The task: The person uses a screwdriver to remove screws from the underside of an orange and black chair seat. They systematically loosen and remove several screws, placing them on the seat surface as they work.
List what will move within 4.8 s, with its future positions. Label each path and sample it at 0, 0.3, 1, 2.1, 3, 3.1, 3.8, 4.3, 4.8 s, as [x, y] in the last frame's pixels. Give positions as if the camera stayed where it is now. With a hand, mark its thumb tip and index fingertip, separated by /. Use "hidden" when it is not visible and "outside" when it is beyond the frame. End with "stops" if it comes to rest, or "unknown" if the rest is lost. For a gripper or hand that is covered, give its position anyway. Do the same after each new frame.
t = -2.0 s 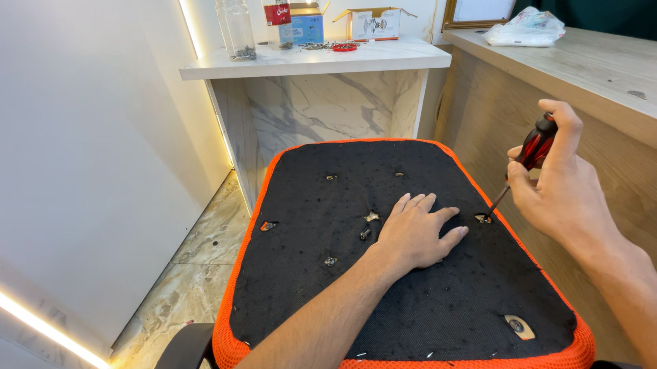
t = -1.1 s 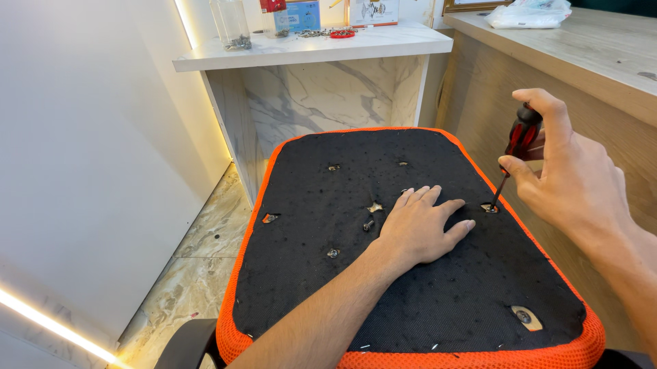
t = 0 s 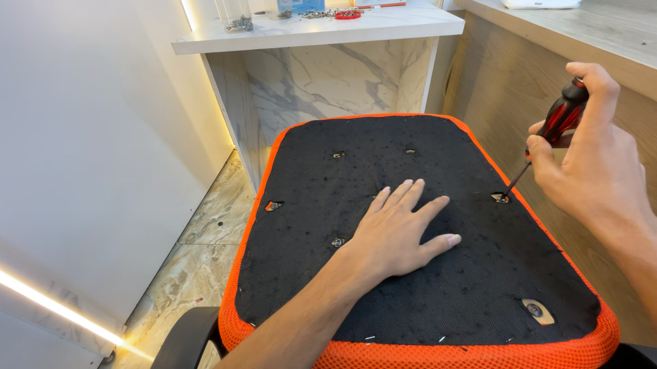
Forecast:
red and black screwdriver: [547, 135] [544, 139] [548, 135] [547, 142] [530, 139] [536, 136] [514, 142] [526, 140] [528, 134]
left hand: [453, 241]/[442, 198] [428, 224]/[418, 196] [422, 215]/[417, 187] [417, 209]/[410, 183] stops
right hand: [531, 143]/[576, 68] [528, 147]/[579, 81] [535, 139]/[577, 70] [532, 150]/[581, 88] [517, 150]/[550, 84] [523, 138]/[561, 75] [497, 149]/[521, 82] [512, 141]/[545, 72] [514, 138]/[546, 62]

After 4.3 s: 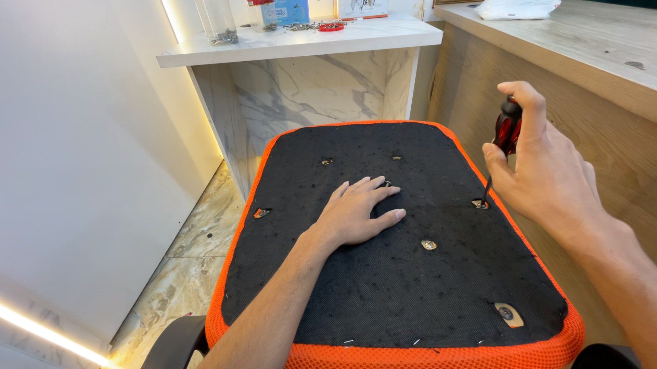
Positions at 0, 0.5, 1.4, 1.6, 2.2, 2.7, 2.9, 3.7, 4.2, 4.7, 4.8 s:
red and black screwdriver: [501, 148] [502, 142] [485, 193] [504, 188] [521, 189] [512, 191] [514, 193] [459, 173] [451, 177] [443, 177] [438, 173]
left hand: [401, 215]/[394, 192] [402, 217]/[393, 192] [427, 268]/[427, 245] [430, 266]/[428, 233] [431, 265]/[432, 249] [428, 263]/[429, 252] [428, 264]/[429, 252] [427, 266]/[428, 251] [427, 264]/[427, 243] stops
right hand: [488, 149]/[514, 85] [489, 146]/[514, 75] [493, 180]/[522, 160] [512, 173]/[555, 141] [531, 180]/[588, 147] [512, 182]/[570, 146] [518, 186]/[579, 148] [455, 164]/[478, 103] [439, 181]/[464, 107] [431, 181]/[452, 116] [413, 171]/[425, 99]

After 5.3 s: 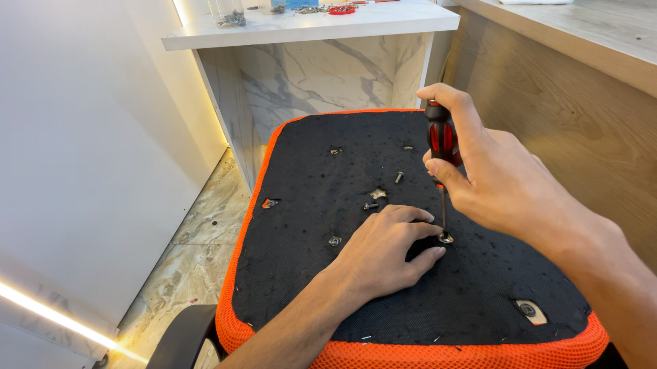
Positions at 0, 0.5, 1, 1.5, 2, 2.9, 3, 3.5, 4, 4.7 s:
red and black screwdriver: [440, 164] [452, 164] [459, 165] [456, 163] [451, 164] [458, 163] [459, 163] [457, 163] [457, 163] [465, 163]
right hand: [427, 165]/[432, 93] [437, 169]/[453, 97] [444, 165]/[468, 94] [429, 158]/[445, 81] [435, 161]/[445, 83] [445, 164]/[463, 92] [447, 163]/[475, 93] [439, 163]/[469, 91] [442, 155]/[465, 84] [456, 164]/[481, 93]

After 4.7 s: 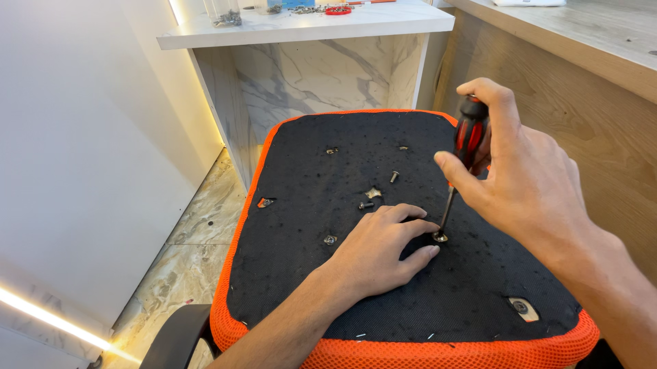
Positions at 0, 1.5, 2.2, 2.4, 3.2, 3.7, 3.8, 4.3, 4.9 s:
red and black screwdriver: [460, 162] [443, 164] [455, 162] [444, 168] [440, 168] [461, 164] [461, 163] [435, 167] [452, 163]
right hand: [450, 163]/[475, 93] [431, 172]/[445, 100] [436, 165]/[453, 87] [425, 171]/[448, 104] [428, 175]/[441, 102] [441, 169]/[474, 97] [443, 164]/[469, 90] [421, 176]/[421, 100] [433, 172]/[457, 98]

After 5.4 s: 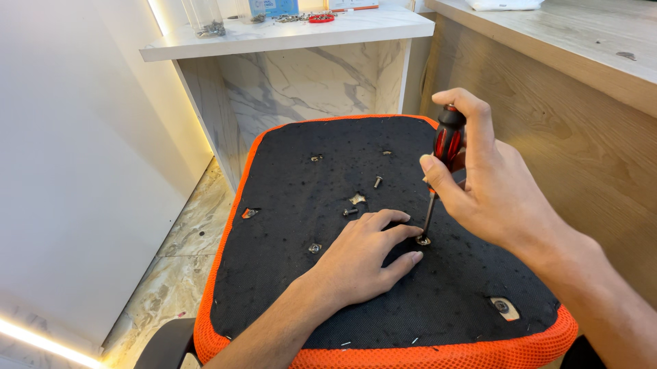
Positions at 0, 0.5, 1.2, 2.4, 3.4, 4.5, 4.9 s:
red and black screwdriver: [440, 167] [426, 169] [433, 167] [423, 168] [433, 165] [420, 172] [420, 171]
left hand: [417, 261]/[417, 234] [417, 261]/[415, 234] [417, 261]/[417, 234] [416, 262]/[415, 234] [404, 255]/[390, 208] [271, 199]/[243, 193] [265, 201]/[239, 199]
right hand: [422, 163]/[442, 96] [413, 176]/[424, 94] [418, 170]/[436, 96] [413, 170]/[422, 95] [423, 165]/[443, 93] [412, 171]/[421, 103] [408, 174]/[421, 101]

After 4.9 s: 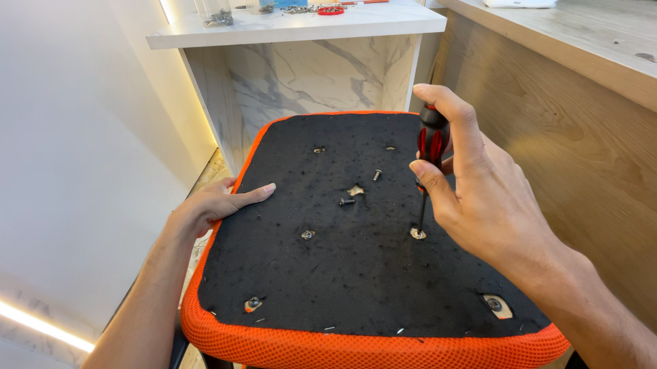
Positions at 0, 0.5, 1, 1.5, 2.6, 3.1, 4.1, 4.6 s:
red and black screwdriver: [427, 164] [442, 163] [433, 162] [429, 162] [445, 155] [409, 163] [432, 151] [438, 155]
left hand: [269, 191]/[243, 189] [363, 229]/[348, 172] [418, 280]/[416, 237] [417, 278]/[430, 252] [415, 269]/[391, 221] [416, 271]/[393, 222] stops
right hand: [415, 167]/[431, 91] [427, 161]/[454, 89] [408, 165]/[430, 88] [417, 160]/[428, 79] [429, 158]/[452, 77] [394, 169]/[403, 97] [416, 147]/[435, 78] [425, 157]/[451, 79]

